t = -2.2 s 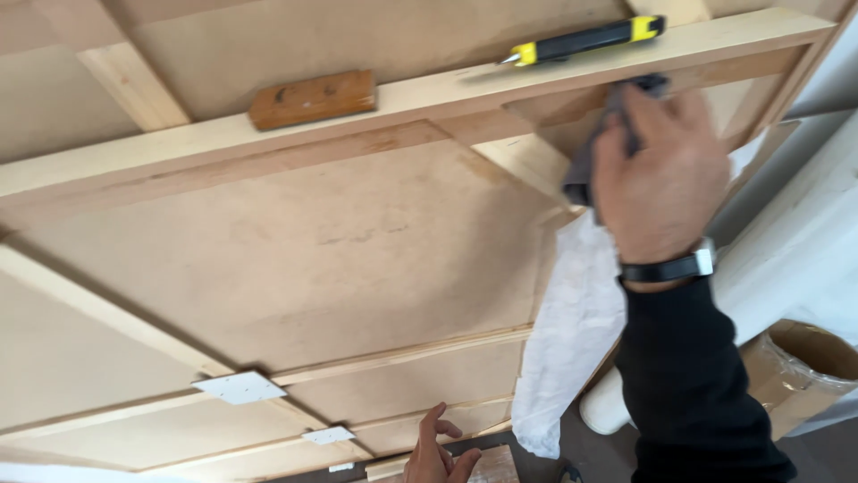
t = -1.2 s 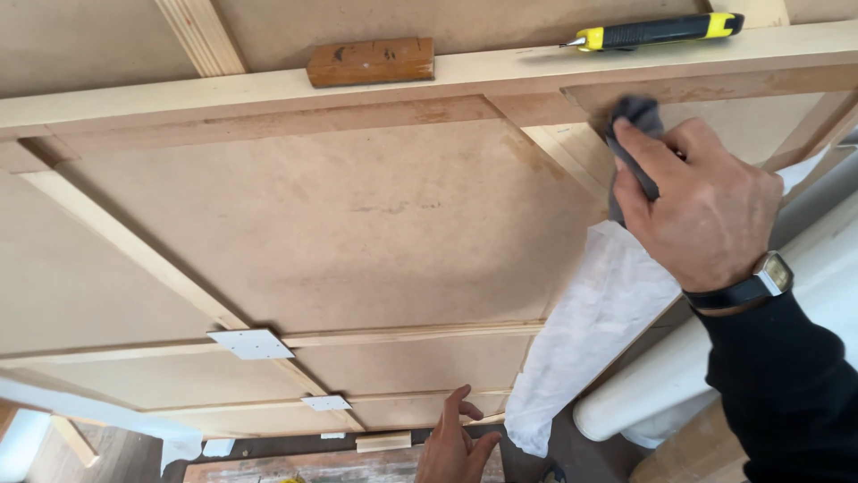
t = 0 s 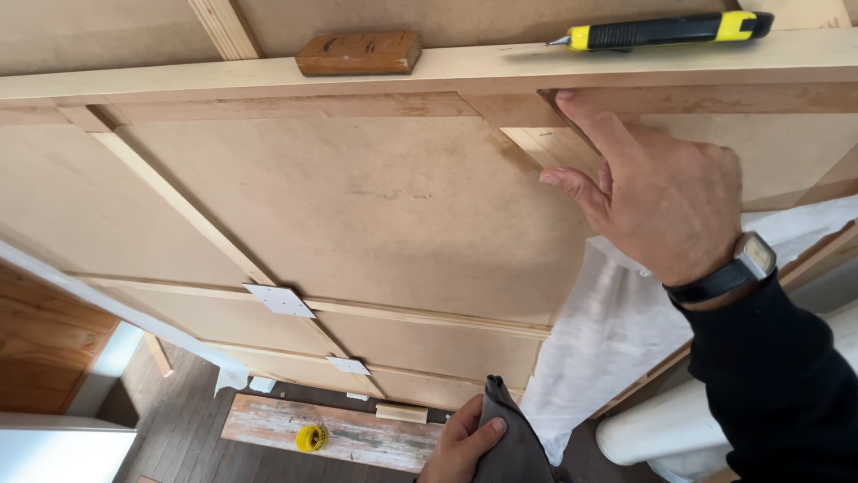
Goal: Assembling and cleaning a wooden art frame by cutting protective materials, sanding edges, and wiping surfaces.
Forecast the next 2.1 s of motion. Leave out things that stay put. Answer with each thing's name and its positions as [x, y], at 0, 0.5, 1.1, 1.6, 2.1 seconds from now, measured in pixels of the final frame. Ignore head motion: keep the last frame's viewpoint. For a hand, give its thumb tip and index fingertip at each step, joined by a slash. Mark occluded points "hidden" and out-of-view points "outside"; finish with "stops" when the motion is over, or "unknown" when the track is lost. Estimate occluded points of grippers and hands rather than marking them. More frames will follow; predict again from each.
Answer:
dark grey cloth: [509, 440] [513, 442] [530, 449] [513, 435] [559, 452]
left hand: [498, 427]/[509, 411] [498, 431]/[509, 409] [513, 434]/[525, 414] [496, 431]/[510, 414] [544, 443]/[555, 420]
right hand: [542, 168]/[576, 93] [593, 184]/[616, 114] [562, 162]/[626, 38] outside outside

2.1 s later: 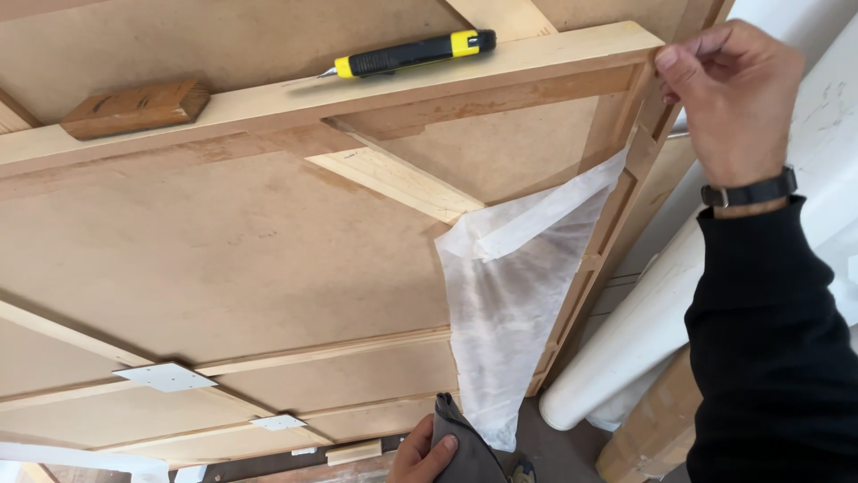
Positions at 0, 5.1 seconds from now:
dark grey cloth: [465, 448] outside
left hand: [448, 445]/[457, 419] outside
right hand: [661, 54]/[679, 57] outside

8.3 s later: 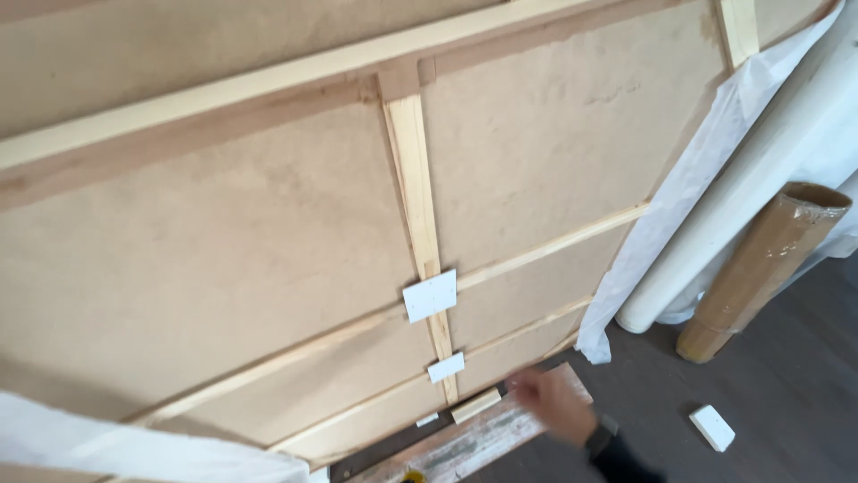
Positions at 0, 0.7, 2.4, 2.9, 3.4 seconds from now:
pale wooden sanding block with sandpaper: [476, 405] [476, 405] [480, 381] [447, 438] outside
left hand: [413, 474]/[421, 457] outside unknown
right hand: [518, 399]/[513, 387] [579, 480]/[575, 459] [479, 389]/[474, 380] [447, 443]/[448, 425] outside

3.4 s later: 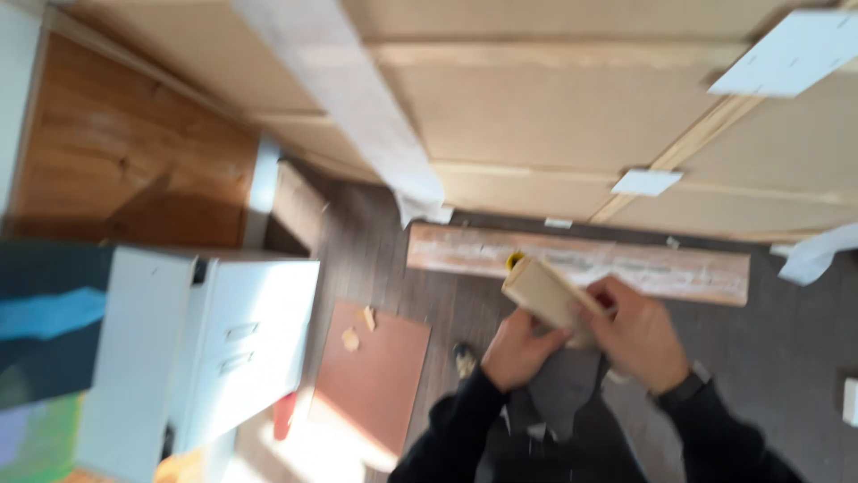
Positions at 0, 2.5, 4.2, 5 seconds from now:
pale wooden sanding block with sandpaper: [552, 301] [430, 169] [475, 37] [418, 114]
left hand: [565, 341]/[550, 310] [386, 197]/[404, 175] [258, 235]/[300, 226] [300, 128]/[329, 80]
right hand: [579, 313]/[591, 301] [456, 180]/[449, 172] [414, 53]/outside [452, 131]/[449, 94]

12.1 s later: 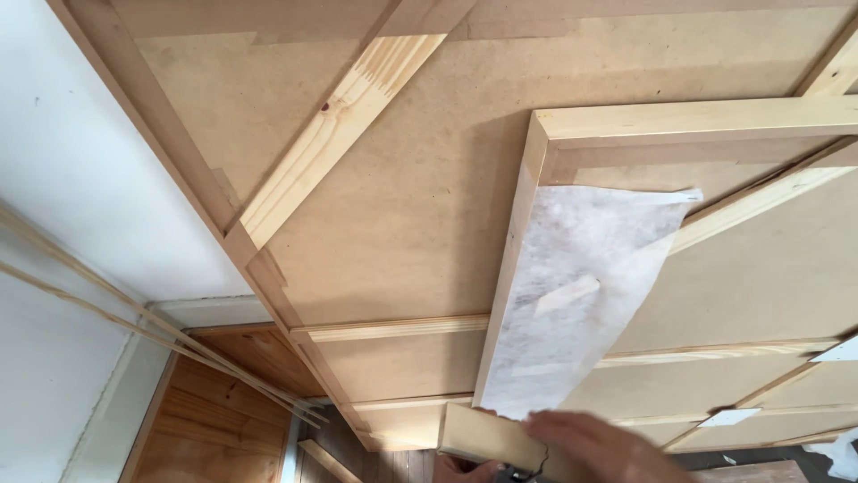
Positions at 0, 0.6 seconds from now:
dark grey cloth: [513, 475] [458, 482]
pale wooden sanding block with sandpaper: [503, 440] [788, 140]
left hand: [504, 468]/[490, 418] [455, 481]/[448, 433]
right hand: [563, 474]/[529, 430] [787, 170]/[799, 139]

